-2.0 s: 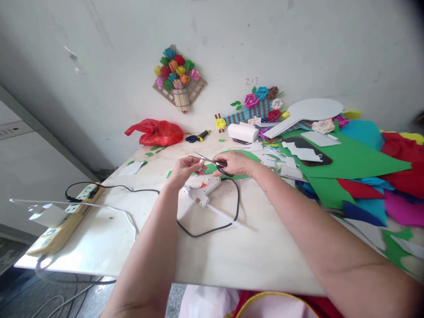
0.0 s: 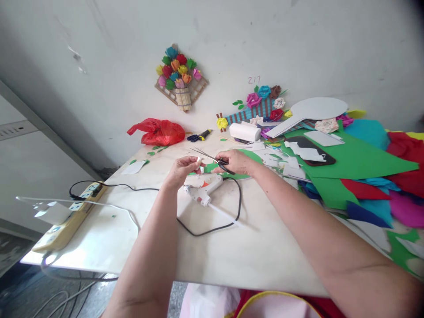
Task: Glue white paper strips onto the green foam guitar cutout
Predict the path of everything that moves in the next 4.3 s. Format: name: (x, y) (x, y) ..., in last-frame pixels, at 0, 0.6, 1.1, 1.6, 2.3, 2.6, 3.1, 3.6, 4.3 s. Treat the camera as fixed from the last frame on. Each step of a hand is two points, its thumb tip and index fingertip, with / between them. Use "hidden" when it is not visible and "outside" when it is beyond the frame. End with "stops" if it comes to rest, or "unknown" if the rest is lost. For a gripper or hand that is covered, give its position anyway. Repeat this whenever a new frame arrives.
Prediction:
black-handled scissors: (215, 160) (217, 154) (217, 155) (223, 156) stops
short white paper strip: (199, 161) (194, 159) (193, 160) (187, 161) (197, 170) (197, 170) (196, 169) (195, 168) (193, 165)
left hand: (201, 163)/(202, 163) (195, 157)/(195, 156) (193, 157)/(193, 157) (191, 161)/(188, 159) (194, 165)/(192, 165) (192, 174)/(195, 162) (195, 175)/(199, 162) (196, 174)/(197, 158) (195, 163)/(194, 161)
right hand: (213, 172)/(216, 166) (209, 164)/(213, 162) (210, 165)/(214, 163) (213, 160)/(218, 160) stops

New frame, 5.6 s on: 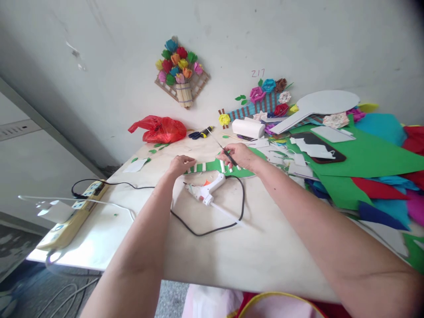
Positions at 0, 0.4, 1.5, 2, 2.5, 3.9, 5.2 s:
left hand: (196, 163)/(194, 162) (196, 172)/(195, 163) (189, 170)/(186, 167) (191, 174)/(189, 167) (192, 174)/(190, 166) (203, 173)/(204, 160) (205, 171)/(207, 161)

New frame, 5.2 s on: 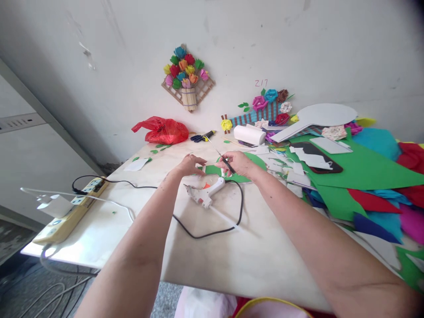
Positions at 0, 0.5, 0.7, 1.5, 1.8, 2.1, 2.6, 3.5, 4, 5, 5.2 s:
black-handled scissors: (226, 162) (226, 161) (227, 161) (226, 150) (223, 153) (224, 151) (225, 149) (229, 148) (226, 147) (227, 162) (226, 161)
left hand: (205, 175)/(208, 164) (205, 174)/(208, 164) (205, 171)/(208, 159) (217, 160)/(216, 147) (216, 157)/(212, 162) (217, 157)/(214, 157) (217, 156)/(214, 157) (210, 160)/(210, 162) (212, 156)/(211, 157) (212, 162)/(210, 159) (213, 163)/(211, 160)
right hand: (215, 166)/(220, 166) (215, 166)/(220, 165) (216, 165)/(221, 163) (218, 161)/(220, 153) (216, 163)/(217, 156) (216, 161)/(219, 153) (217, 161)/(219, 151) (220, 154)/(222, 150) (215, 158)/(220, 150) (227, 177)/(224, 164) (226, 177)/(223, 163)

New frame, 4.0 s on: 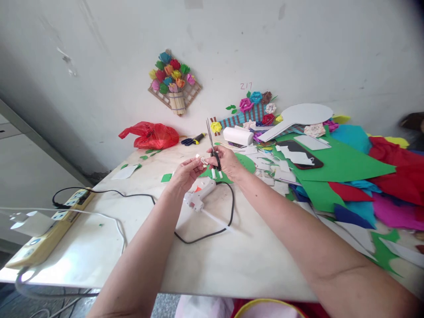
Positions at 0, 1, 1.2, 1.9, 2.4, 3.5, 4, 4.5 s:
black-handled scissors: (214, 150) (216, 165) (215, 164) (213, 165) (211, 165) (219, 161) (253, 150) (260, 166)
short white paper strip: (201, 160) (200, 163) (201, 162) (200, 165) (199, 165) (187, 164) (190, 164) (190, 162)
left hand: (201, 160)/(201, 161) (201, 165)/(200, 163) (202, 166)/(201, 163) (202, 166)/(201, 165) (201, 165)/(199, 165) (189, 162)/(188, 164) (194, 164)/(192, 165) (194, 163)/(190, 161)
right hand: (204, 161)/(208, 153) (217, 179)/(214, 167) (216, 179)/(213, 166) (214, 179)/(213, 170) (214, 178)/(213, 172) (213, 172)/(214, 166) (255, 157)/(259, 152) (260, 164)/(263, 159)

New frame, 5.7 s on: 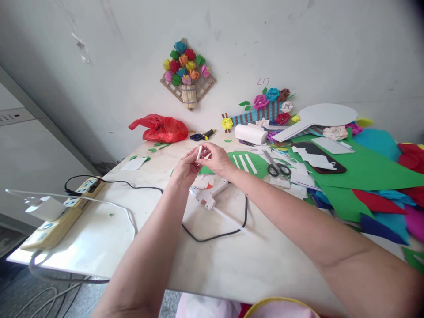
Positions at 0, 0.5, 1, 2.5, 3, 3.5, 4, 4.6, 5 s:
white hot glue gun: (209, 193) (209, 193) (209, 193) (209, 193) (205, 195) (211, 160) (200, 137) (208, 144) (208, 143)
short white paper strip: (199, 153) (210, 165) (210, 168) stops
left hand: (199, 151)/(200, 148) (191, 152)/(189, 154) (190, 153)/(189, 156) (183, 152)/(181, 157) (175, 153)/(173, 158) (177, 165)/(176, 162) (179, 172)/(181, 158) (190, 177)/(193, 161) (191, 175)/(192, 160)
right hand: (197, 160)/(197, 147) (212, 171)/(212, 164) (211, 175)/(210, 166) (211, 168)/(206, 162) (220, 195)/(209, 189) (211, 172)/(212, 170) (196, 150)/(202, 151) (206, 156)/(212, 156) (206, 156)/(213, 156)

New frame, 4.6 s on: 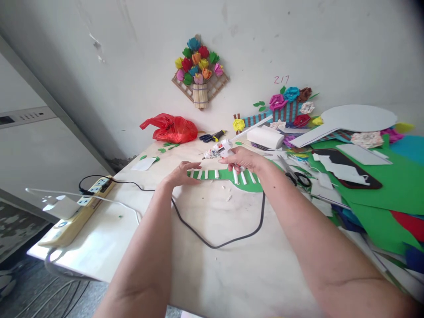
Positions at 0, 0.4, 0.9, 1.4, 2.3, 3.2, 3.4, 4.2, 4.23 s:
short white paper strip: (200, 174) (200, 174) (204, 164) (209, 164) (211, 163) (210, 163) (210, 163) (188, 155) (187, 155)
left hand: (199, 182)/(203, 164) (200, 180)/(201, 164) (206, 171)/(202, 151) (211, 172)/(213, 155) (214, 171)/(211, 151) (213, 170)/(211, 150) (214, 172)/(211, 150) (185, 158)/(183, 147) (184, 158)/(183, 147)
right hand: (217, 163)/(224, 162) (217, 162)/(224, 161) (214, 162)/(218, 157) (207, 161)/(218, 159) (208, 162)/(218, 159) (209, 164)/(218, 159) (210, 163)/(218, 158) (217, 151)/(219, 159) (217, 151)/(219, 159)

